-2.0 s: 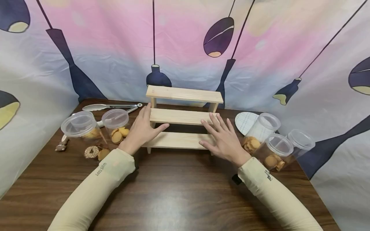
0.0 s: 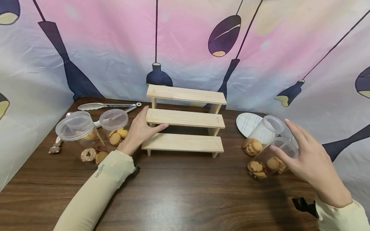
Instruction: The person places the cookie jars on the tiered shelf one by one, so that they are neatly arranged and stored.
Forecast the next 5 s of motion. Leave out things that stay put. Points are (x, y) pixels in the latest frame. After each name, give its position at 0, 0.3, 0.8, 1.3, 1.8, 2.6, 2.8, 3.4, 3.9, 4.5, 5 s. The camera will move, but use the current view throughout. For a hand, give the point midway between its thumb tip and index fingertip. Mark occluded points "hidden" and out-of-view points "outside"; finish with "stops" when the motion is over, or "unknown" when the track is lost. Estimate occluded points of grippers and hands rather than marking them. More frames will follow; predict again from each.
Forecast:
tall clear cookie jar: (269, 159) (269, 159) (269, 159) (269, 159) (270, 160) (271, 161) (270, 160) (267, 153) (257, 139) (252, 119) (238, 103)
right hand: (275, 134) (280, 136) (276, 139) (272, 141) (271, 143) (270, 145) (270, 145) (267, 136) (255, 122) (250, 99) (233, 81)

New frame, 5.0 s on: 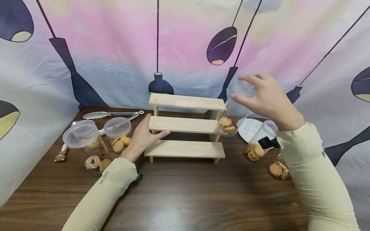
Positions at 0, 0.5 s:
tall clear cookie jar: (236, 108) (217, 91)
right hand: (231, 87) (210, 68)

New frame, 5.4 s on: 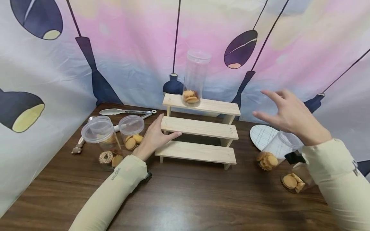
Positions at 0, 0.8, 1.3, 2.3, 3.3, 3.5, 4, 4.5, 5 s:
tall clear cookie jar: (278, 150) (278, 150) (277, 149) (277, 150) (277, 149) (277, 149) (276, 149) (277, 134) (276, 111)
right hand: (254, 101) (278, 129) (276, 130) (274, 133) (274, 133) (275, 133) (273, 132) (274, 117) (276, 89)

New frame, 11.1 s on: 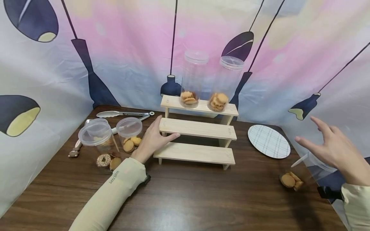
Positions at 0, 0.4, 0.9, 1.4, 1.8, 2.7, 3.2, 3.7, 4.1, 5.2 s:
tall clear cookie jar: (304, 170) (304, 170) (304, 170) (304, 170) (305, 170) (305, 170) (305, 170) (305, 170) (303, 166) (277, 131)
right hand: (302, 126) (315, 137) (317, 142) (312, 147) (311, 149) (309, 152) (309, 151) (309, 152) (307, 147) (276, 110)

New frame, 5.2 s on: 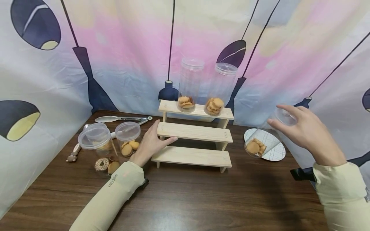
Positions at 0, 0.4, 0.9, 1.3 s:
tall clear cookie jar: (270, 132) (254, 122) (228, 115) hidden
right hand: (269, 113) (251, 101) (221, 93) unknown

